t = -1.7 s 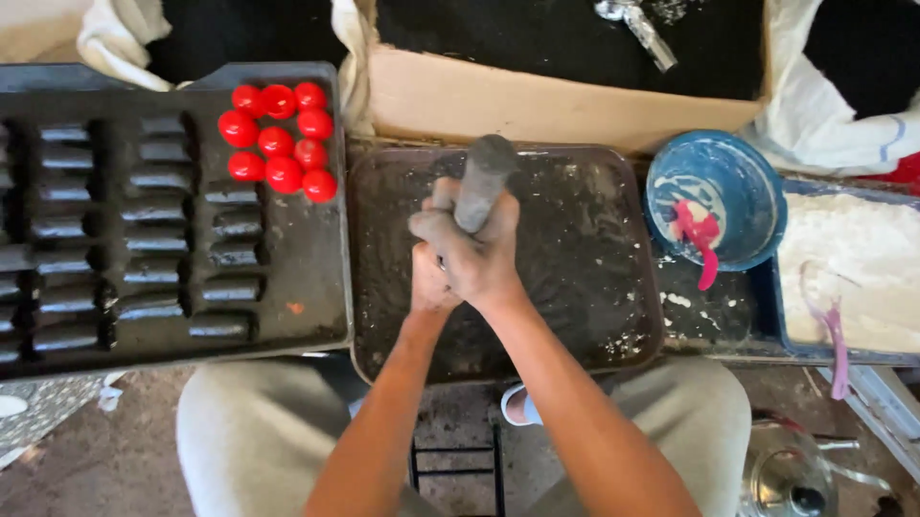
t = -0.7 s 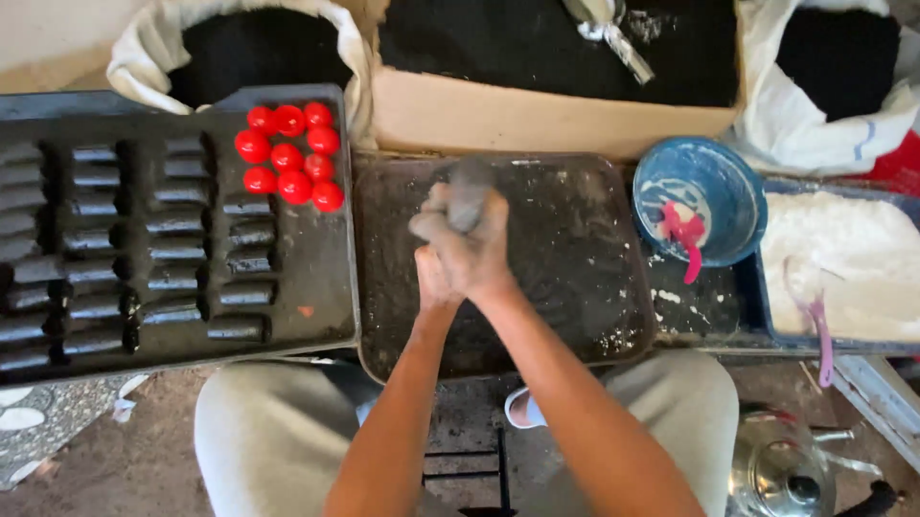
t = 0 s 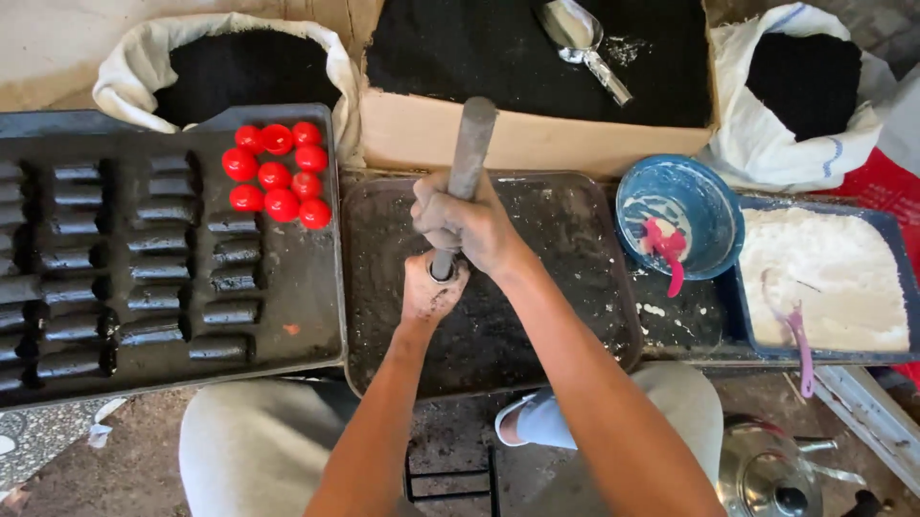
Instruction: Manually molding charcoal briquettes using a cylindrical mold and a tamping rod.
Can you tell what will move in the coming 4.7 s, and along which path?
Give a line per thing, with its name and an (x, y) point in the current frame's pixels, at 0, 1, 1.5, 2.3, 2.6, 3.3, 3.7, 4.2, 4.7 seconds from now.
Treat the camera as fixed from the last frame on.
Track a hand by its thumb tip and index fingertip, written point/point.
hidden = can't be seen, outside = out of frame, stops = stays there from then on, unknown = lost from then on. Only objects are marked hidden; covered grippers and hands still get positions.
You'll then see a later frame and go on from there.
dark tamping rod: (460, 194) (476, 228) (459, 232) (477, 220) (468, 228) (490, 241) (443, 242) (472, 219) (467, 213)
left hand: (460, 265)/(450, 281) (464, 272)/(447, 283) (455, 291)/(443, 290) (458, 270)/(452, 276) (462, 276)/(447, 285) (466, 278)/(458, 273) (465, 285)/(458, 278) (461, 269)/(453, 269) (461, 276)/(456, 274)
right hand: (422, 223)/(453, 226) (432, 224)/(459, 257) (415, 235)/(448, 262) (429, 233)/(465, 253) (426, 224)/(452, 257) (449, 229)/(478, 268) (406, 245)/(423, 266) (429, 227)/(466, 241) (427, 231)/(464, 242)

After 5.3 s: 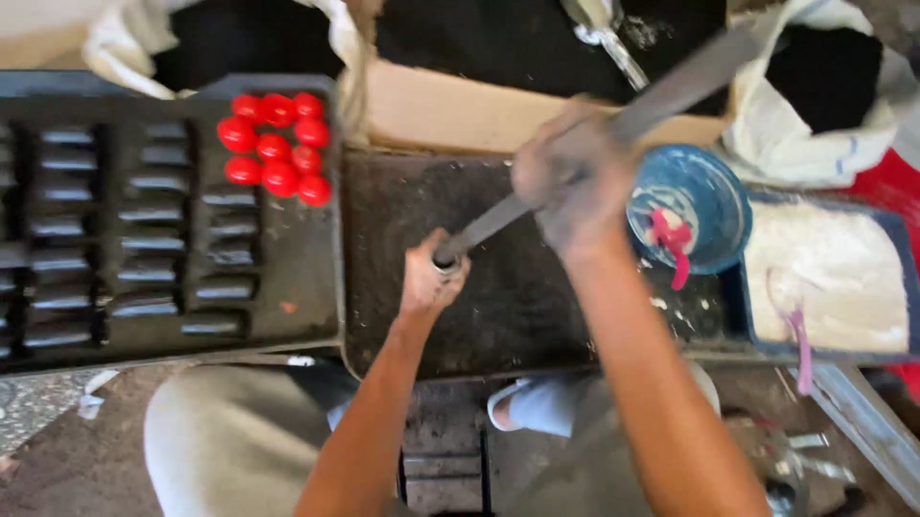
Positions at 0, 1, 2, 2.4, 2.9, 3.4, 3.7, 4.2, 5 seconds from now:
dark tamping rod: (575, 158) (632, 274) (585, 394) (550, 374) (457, 400) (424, 422) (399, 417) (364, 386) (331, 381)
silver cylindrical mold: (444, 267) (448, 258) (445, 323) (400, 315) (335, 290) (326, 285) (324, 293) (306, 282) (305, 281)
left hand: (466, 257)/(456, 259) (460, 267)/(457, 242) (457, 320)/(459, 305) (401, 323)/(414, 309) (316, 247)/(324, 245) (294, 243)/(319, 253) (295, 259)/(325, 265) (290, 259)/(314, 268) (296, 263)/(316, 283)
right hand: (550, 122)/(566, 156) (605, 246)/(619, 287) (595, 444)/(571, 361) (558, 382)/(551, 394) (483, 449)/(481, 458) (467, 489)/(461, 482) (426, 465)/(427, 440) (382, 431)/(384, 422) (349, 434)/(344, 431)

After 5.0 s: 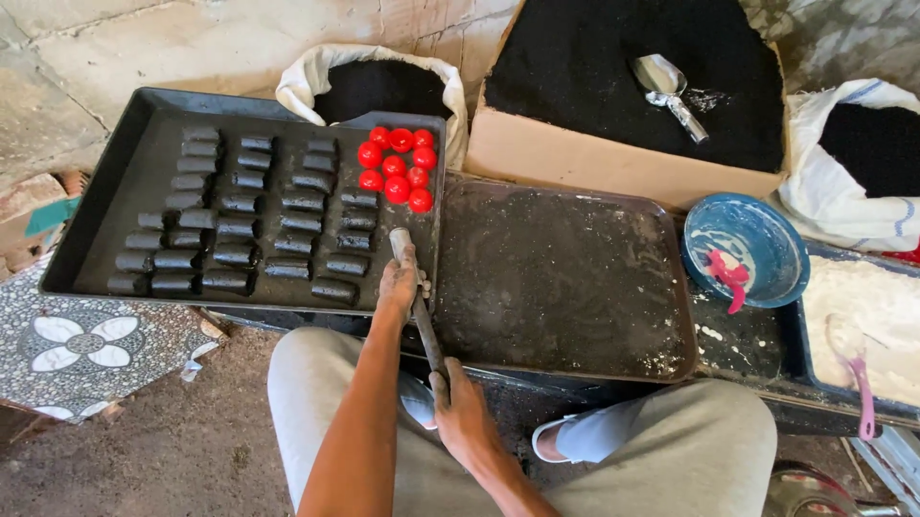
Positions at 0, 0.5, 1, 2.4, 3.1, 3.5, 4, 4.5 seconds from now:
dark tamping rod: (427, 333) (425, 335) (425, 334) (424, 331) (421, 323) (479, 314) (531, 284) (540, 278)
silver cylindrical mold: (408, 263) (407, 263) (408, 263) (409, 264) (405, 278) (468, 271) (524, 271) (533, 269)
left hand: (407, 246)/(414, 268) (406, 245)/(409, 266) (407, 246)/(406, 265) (414, 250)/(405, 267) (413, 263)/(402, 284) (471, 273)/(463, 280) (533, 267)/(513, 281) (429, 240)/(424, 219)
right hand: (436, 377)/(430, 377) (430, 375)/(428, 370) (432, 375)/(428, 371) (425, 368)/(429, 350) (426, 359)/(420, 371) (488, 361)/(478, 350) (543, 330)/(547, 323) (555, 319)/(567, 314)

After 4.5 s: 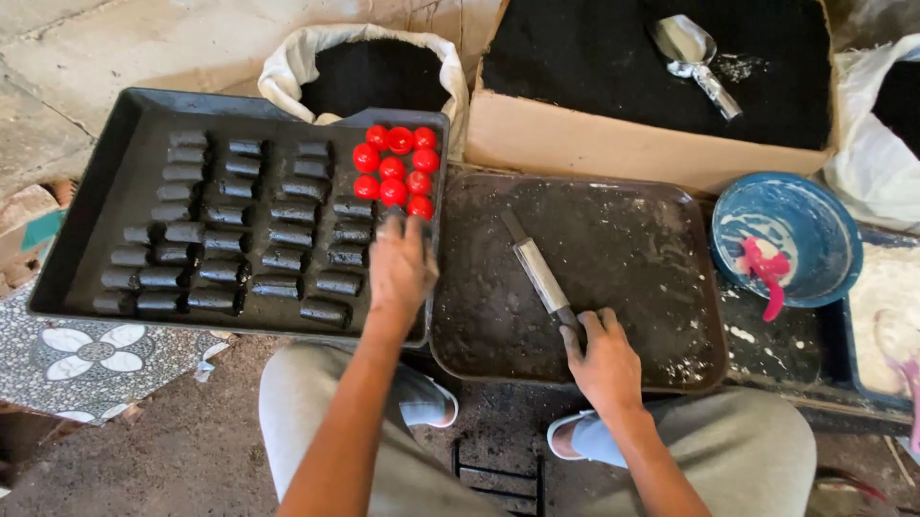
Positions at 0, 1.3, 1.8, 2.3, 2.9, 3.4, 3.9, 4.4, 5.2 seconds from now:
short charcoal briquette stub: (391, 218) (395, 221) (406, 227) (507, 251) stops
left hand: (424, 248)/(418, 225) (411, 257)/(419, 232) (414, 252)/(424, 240) (499, 238)/(488, 219) (420, 291)/(428, 248) (411, 268)/(426, 264) (411, 267)/(422, 267) (479, 261)/(478, 253) (409, 278)/(398, 274)

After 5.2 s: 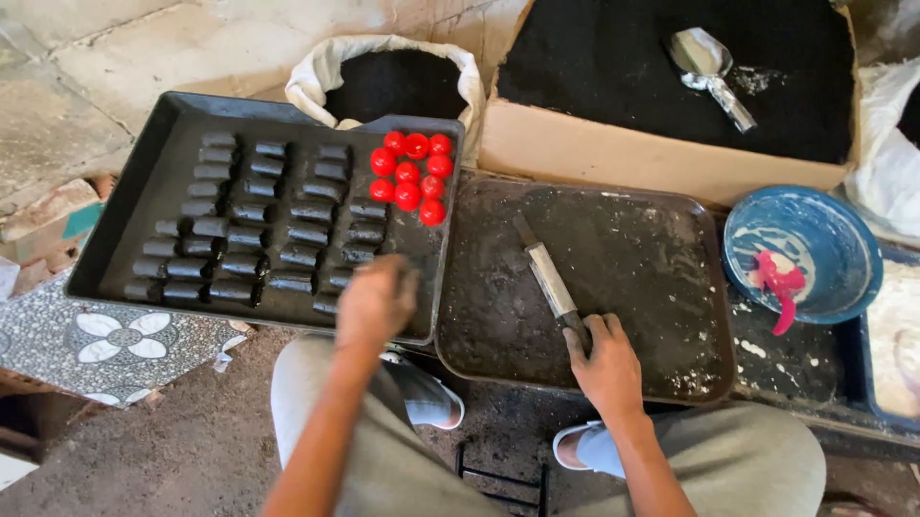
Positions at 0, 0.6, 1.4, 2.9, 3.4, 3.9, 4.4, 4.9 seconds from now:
left hand: (416, 277)/(406, 272) (359, 322)/(330, 287) (362, 314)/(332, 286) (392, 212)/(354, 182) (390, 237)/(351, 185) stops

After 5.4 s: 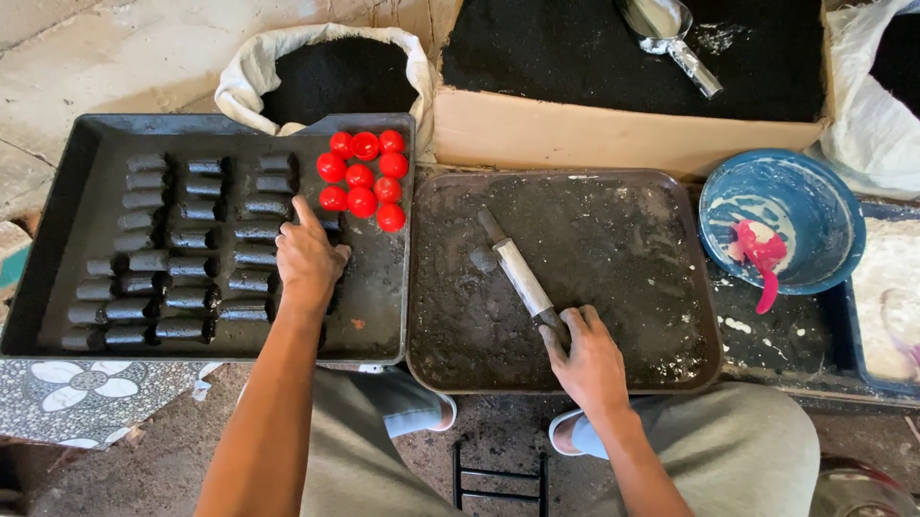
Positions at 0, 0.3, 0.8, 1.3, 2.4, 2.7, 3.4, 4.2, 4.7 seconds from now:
dark tamping rod: (526, 281) (526, 283) (526, 284) (528, 285) (528, 285) (529, 286) (530, 286) (595, 257) (591, 255)
silver cylindrical mold: (522, 277) (523, 279) (523, 279) (524, 279) (524, 279) (524, 280) (526, 279) (565, 248) (561, 242)
black cylindrical charcoal briquette: hidden hidden (355, 207) (456, 285) (451, 281) (451, 281) (451, 281) (482, 300) (486, 292)
black cylindrical charcoal briquette: (315, 274) (315, 274) (315, 274) (315, 274) hidden hidden (351, 247) hidden hidden
left hand: (345, 252)/(293, 203) (334, 235)/(291, 180) (374, 216)/(333, 178) (469, 302)/(445, 260) (339, 277)/(312, 263) (333, 270)/(307, 253) (365, 253)/(341, 223) (480, 332)/(493, 290) (503, 308)/(504, 269)
right hand: (546, 333)/(562, 326) (545, 334)/(562, 326) (545, 336)/(562, 328) (546, 335)/(562, 328) (547, 336)/(563, 328) (546, 336)/(563, 328) (546, 335)/(562, 329) (568, 287)/(577, 256) (563, 258)/(562, 245)

